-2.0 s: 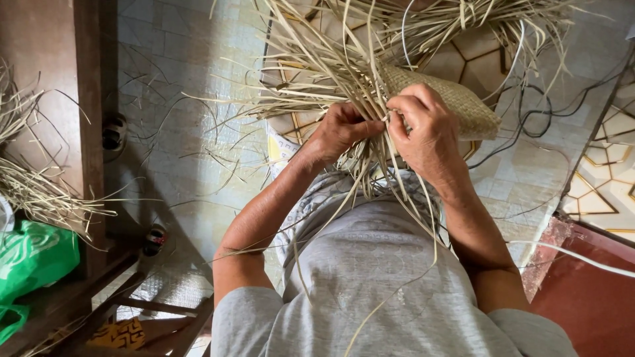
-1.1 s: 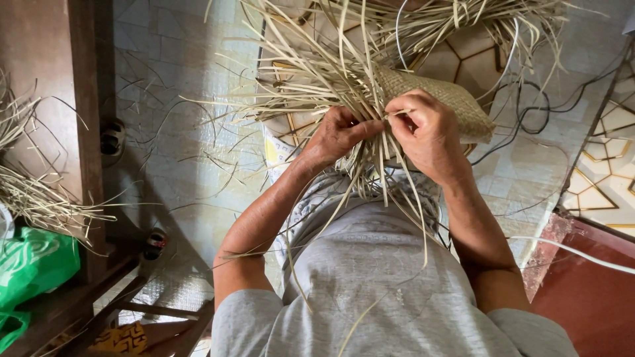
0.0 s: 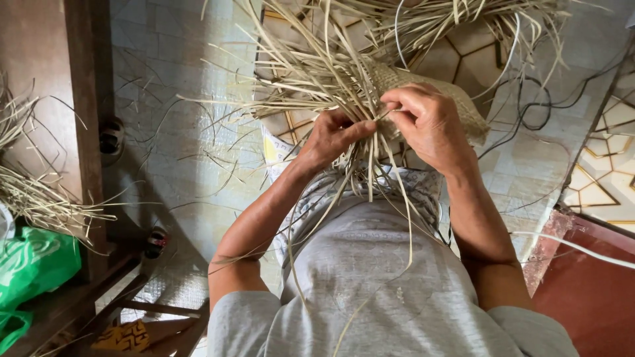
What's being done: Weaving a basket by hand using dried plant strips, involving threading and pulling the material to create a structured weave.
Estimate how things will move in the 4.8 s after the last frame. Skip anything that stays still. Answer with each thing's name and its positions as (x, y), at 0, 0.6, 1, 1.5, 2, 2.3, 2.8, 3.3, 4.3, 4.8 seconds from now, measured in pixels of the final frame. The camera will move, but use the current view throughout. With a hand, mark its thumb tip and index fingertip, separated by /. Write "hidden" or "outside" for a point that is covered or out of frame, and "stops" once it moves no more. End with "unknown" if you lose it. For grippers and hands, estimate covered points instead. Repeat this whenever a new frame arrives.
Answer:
left hand: (375, 128)/(370, 132) (363, 141)/(360, 139) (361, 140)/(361, 137) (361, 136)/(359, 138) (363, 136)/(364, 138) (364, 135)/(365, 136) (366, 133)/(367, 131) (364, 134)/(367, 132) (364, 127)/(366, 130) (370, 132)/(364, 132)
right hand: (390, 113)/(383, 102) (387, 116)/(382, 105) (371, 131)/(382, 113) (367, 129)/(363, 129) (365, 120)/(367, 115) (367, 117)/(366, 113) (373, 114)/(356, 107) (365, 124)/(359, 120) (371, 133)/(367, 133) (369, 107)/(365, 112)

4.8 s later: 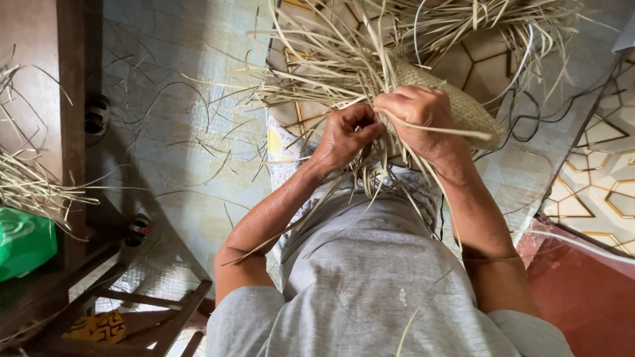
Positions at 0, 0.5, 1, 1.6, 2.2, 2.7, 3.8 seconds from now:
right hand: (381, 105)/(377, 109) (392, 122)/(385, 105) (385, 113)/(387, 109) (394, 115)/(399, 107) (385, 124)/(395, 122) (393, 132)/(396, 131) (395, 134)/(390, 135)

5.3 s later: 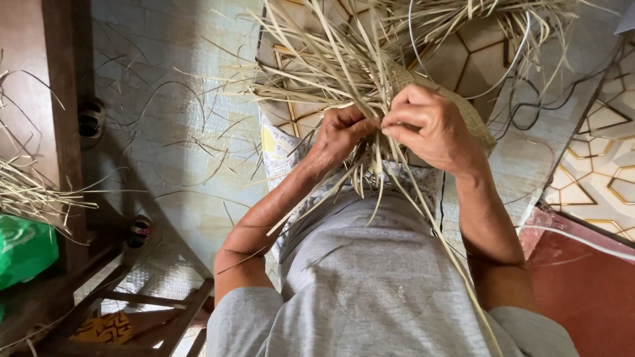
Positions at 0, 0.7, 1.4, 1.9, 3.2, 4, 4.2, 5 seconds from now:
left hand: (381, 124)/(371, 136) (382, 131)/(379, 127) (388, 133)/(385, 133) (382, 131)/(384, 129) (392, 129)/(378, 128) (387, 127)/(377, 130) (391, 132)/(378, 135) (379, 109)/(368, 125)
right hand: (385, 128)/(385, 124) (391, 135)/(384, 128) (394, 111)/(386, 108) (390, 122)/(383, 114) (395, 120)/(387, 119) (439, 179)/(443, 173) (411, 124)/(403, 111) (401, 118)/(404, 102)

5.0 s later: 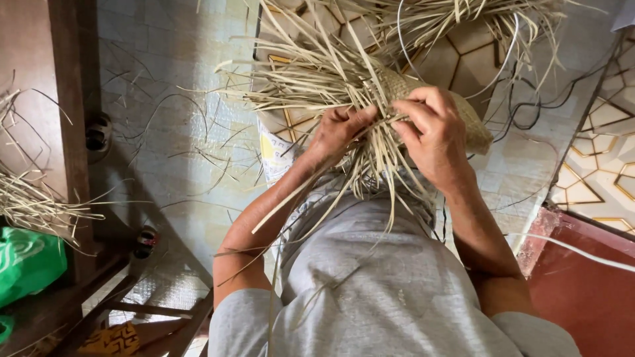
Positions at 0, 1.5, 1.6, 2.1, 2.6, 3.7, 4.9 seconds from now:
left hand: (371, 115)/(361, 131) (367, 140)/(364, 131) (368, 139)/(364, 132) (372, 140)/(367, 134) (375, 134)/(370, 127) (382, 135)/(374, 127) (380, 143)/(378, 135)
right hand: (394, 123)/(395, 107) (390, 141)/(386, 130) (390, 141)/(382, 131) (373, 129)/(372, 122) (371, 129)/(368, 126) (373, 126)/(370, 123) (387, 125)/(380, 126)

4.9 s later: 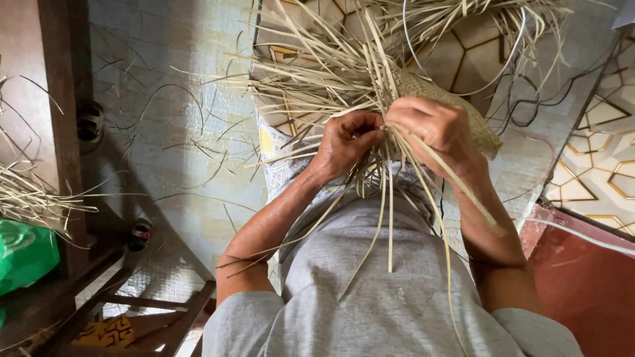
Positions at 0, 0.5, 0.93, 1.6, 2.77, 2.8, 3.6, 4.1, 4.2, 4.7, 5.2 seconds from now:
left hand: (387, 137)/(385, 129) (383, 130)/(381, 133) (381, 131)/(379, 134) (380, 127)/(374, 127) (384, 131)/(376, 139) (383, 131)/(376, 139) (376, 121)/(367, 135) (379, 125)/(369, 136) (379, 127)/(369, 136) (384, 134)/(370, 144) (382, 128)/(371, 142)
right hand: (393, 118)/(386, 118) (391, 109)/(382, 112) (374, 111)/(375, 111) (387, 128)/(391, 122) (381, 113)/(379, 113) (382, 113)/(382, 113) (380, 133)/(380, 131) (385, 133)/(382, 122) (386, 127)/(381, 125) (381, 118)/(380, 114) (380, 121)/(379, 111)

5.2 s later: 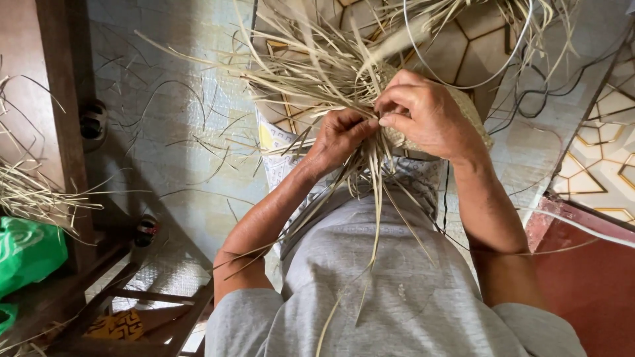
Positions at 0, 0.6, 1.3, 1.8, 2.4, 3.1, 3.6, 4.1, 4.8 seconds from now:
left hand: (380, 125)/(369, 140) (377, 123)/(366, 133) (381, 131)/(372, 144) (390, 130)/(375, 137) (384, 127)/(383, 124) (390, 122)/(383, 126) (383, 128)/(370, 136) (369, 139)/(367, 142) (371, 136)/(369, 143)
right hand: (379, 118)/(378, 107) (391, 140)/(396, 146) (392, 146)/(395, 149) (396, 145)/(395, 150) (392, 121)/(382, 115) (433, 199)/(431, 207) (395, 123)/(394, 107) (395, 119)/(400, 111) (377, 121)/(378, 121)

